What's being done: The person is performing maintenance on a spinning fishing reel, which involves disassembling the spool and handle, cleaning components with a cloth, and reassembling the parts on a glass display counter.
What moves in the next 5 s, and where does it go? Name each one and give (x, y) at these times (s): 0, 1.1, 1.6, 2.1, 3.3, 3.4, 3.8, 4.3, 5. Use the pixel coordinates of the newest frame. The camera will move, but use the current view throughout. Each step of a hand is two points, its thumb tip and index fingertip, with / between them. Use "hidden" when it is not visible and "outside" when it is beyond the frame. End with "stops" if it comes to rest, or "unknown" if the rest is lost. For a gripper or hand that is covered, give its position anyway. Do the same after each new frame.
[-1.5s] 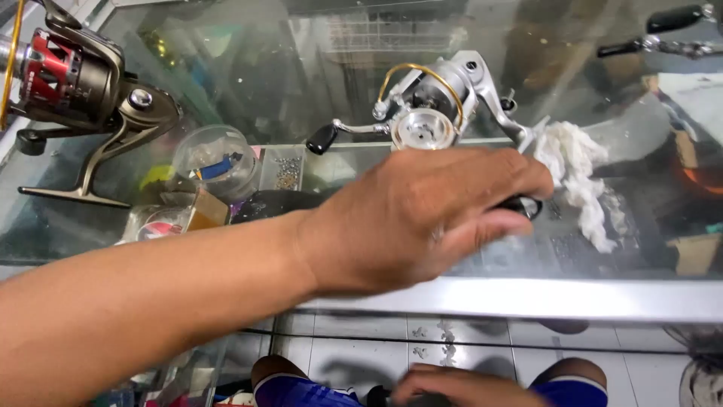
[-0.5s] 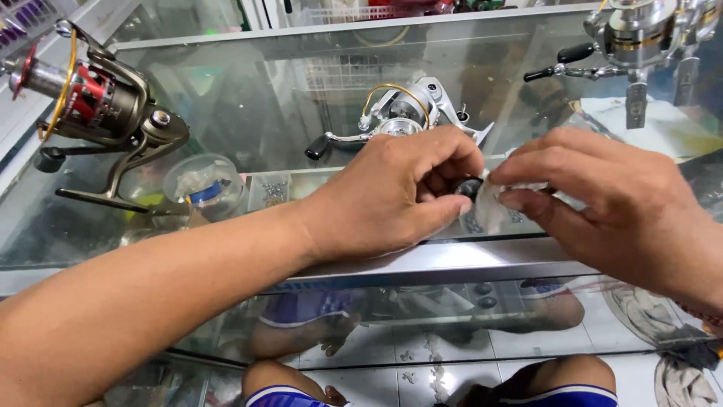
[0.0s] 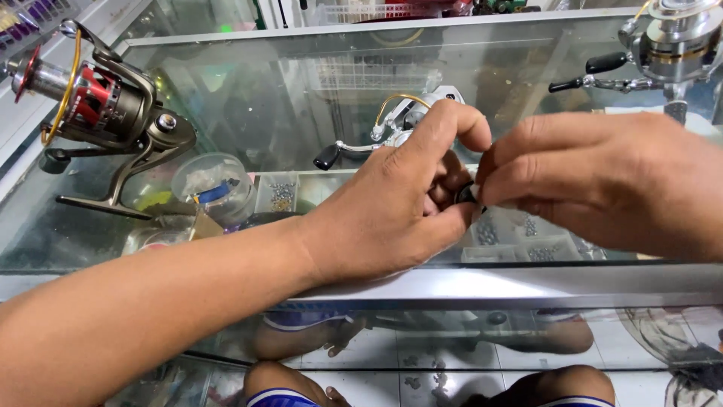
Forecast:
black round drag knob: (470, 197) (481, 199) (478, 201) (484, 176) (384, 217) (383, 213) (380, 209) stops
white cleaning cloth: hidden hidden hidden (549, 171) hidden hidden (610, 224) stops
silver reel body with gold bail: (418, 111) (418, 111) (418, 111) (418, 111) (418, 111) (442, 122) (449, 113) (509, 69) (511, 76)
left hand: (472, 215)/(482, 159) (466, 222)/(487, 166) (462, 221)/(491, 168) (465, 201)/(494, 153) (384, 238)/(402, 214) (384, 233)/(400, 211) (380, 229)/(388, 201) (436, 178)/(431, 141) (458, 117)/(465, 136)
right hand: (506, 199)/(489, 205) (506, 205)/(493, 192) (521, 231)/(483, 218) (583, 183)/(562, 185) (511, 172)/(482, 158) (508, 170)/(483, 164) (506, 131)/(503, 130) (545, 83)/(548, 87) (539, 102)/(536, 98)

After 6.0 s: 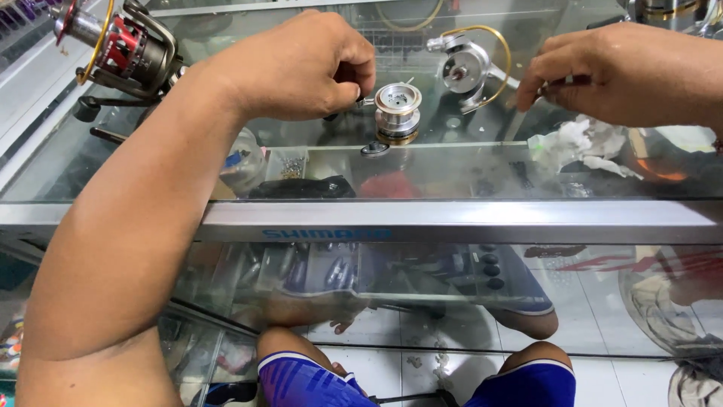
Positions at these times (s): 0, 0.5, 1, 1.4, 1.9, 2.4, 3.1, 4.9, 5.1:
white cleaning cloth: (585, 142) (585, 142) (585, 142) (585, 142) (585, 142) (585, 142) hidden (517, 62) (505, 40)
left hand: (342, 87)/(354, 104) (368, 46)/(377, 59) (415, 74)/(482, 52) (436, 79)/(466, 67) (461, 63)/(444, 66) (446, 66)/(432, 65) (449, 60)/(441, 63) (448, 59)/(464, 56) (448, 59)/(472, 46)
right hand: (553, 93)/(526, 103) (554, 81)/(521, 91) (515, 59)/(502, 51) (476, 104)/(471, 69) (470, 87)/(476, 72) (485, 79)/(490, 67) (475, 149)/(459, 133) (501, 49)/(499, 49) (524, 20)/(536, 56)

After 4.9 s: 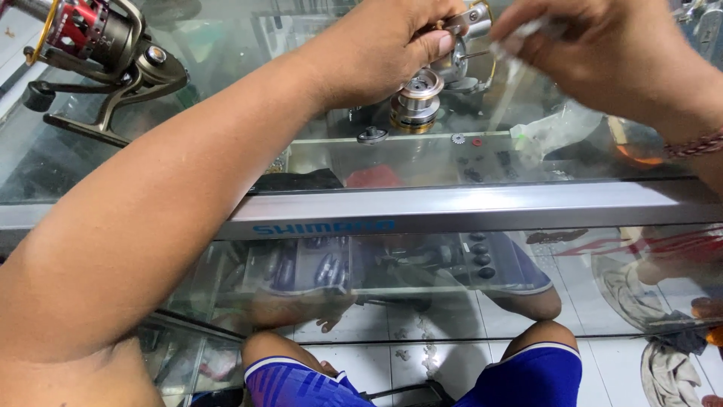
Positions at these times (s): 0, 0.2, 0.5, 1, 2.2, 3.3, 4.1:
white cleaning cloth: (522, 47) (508, 24) (475, 62) (518, 50) (507, 59) (567, 48) (551, 59)
silver reel body with gold bail: (456, 54) (453, 56) (457, 54) (459, 58) (446, 62) (446, 67) (446, 68)
left hand: (447, 45)/(463, 42) (448, 45)/(471, 32) (453, 48)/(462, 44) (456, 50)/(475, 28) (453, 97)/(446, 32) (449, 100)/(437, 72) (451, 99)/(441, 69)
right hand: (501, 35)/(499, 35) (525, 4)/(537, 43) (484, 41)/(480, 42) (488, 61)/(486, 58) (473, 72)/(487, 70) (526, 82)/(529, 63) (498, 61)/(519, 75)

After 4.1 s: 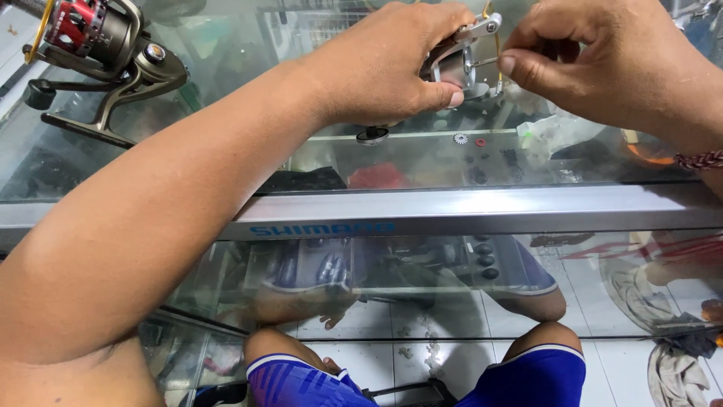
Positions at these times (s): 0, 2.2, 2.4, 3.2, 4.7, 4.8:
white cleaning cloth: (565, 54) (579, 102) stops
silver reel body with gold bail: (454, 64) (459, 63) (464, 57) (466, 68) (465, 44) (465, 45)
left hand: (458, 96)/(449, 65) (459, 91)/(490, 14) (460, 81)/(458, 43) (443, 18)/(454, 5) (463, 125)/(470, 148) (465, 133)/(474, 150)

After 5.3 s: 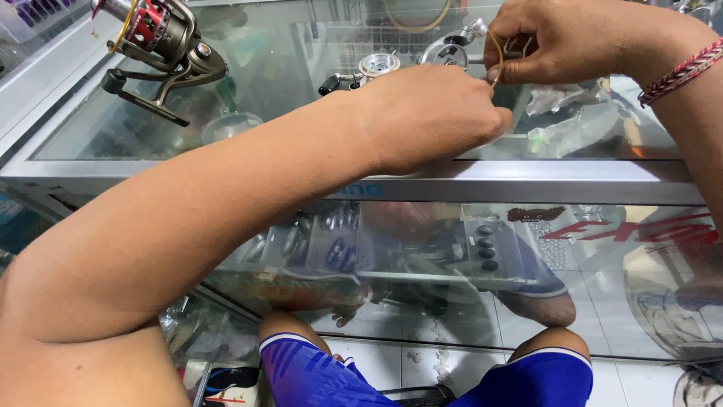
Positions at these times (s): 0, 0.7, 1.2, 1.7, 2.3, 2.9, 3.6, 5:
silver reel body with gold bail: (447, 54) (447, 58) (448, 56) (445, 62) (445, 62) (444, 61) (447, 60) (468, 72)
left hand: (455, 124)/(466, 126) (452, 131)/(466, 130) (428, 125)/(451, 126) (409, 145)/(415, 154) (436, 147)/(436, 151) (403, 134)/(422, 152) (422, 136)/(428, 145) (459, 64)/(470, 68)

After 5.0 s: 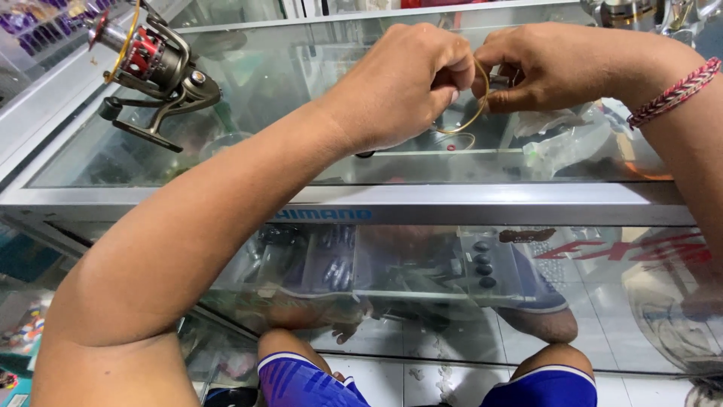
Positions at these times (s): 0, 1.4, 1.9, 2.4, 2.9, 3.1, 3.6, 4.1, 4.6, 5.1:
left hand: (446, 87)/(457, 92) (439, 81)/(444, 88) (428, 78)/(440, 87) (434, 79)/(442, 92) (426, 80)/(432, 84) (426, 77)/(430, 84) (430, 80)/(435, 84) (425, 83)/(432, 89) (427, 78)/(434, 84) (432, 84)/(440, 87)
right hand: (483, 105)/(484, 102) (494, 109)/(498, 109) (489, 110)/(497, 108) (483, 104)/(515, 106) (483, 105)/(509, 108) (482, 105)/(503, 106) (480, 102)/(510, 103) (478, 93)/(505, 104) (479, 99)/(499, 101) (480, 102)/(491, 101)

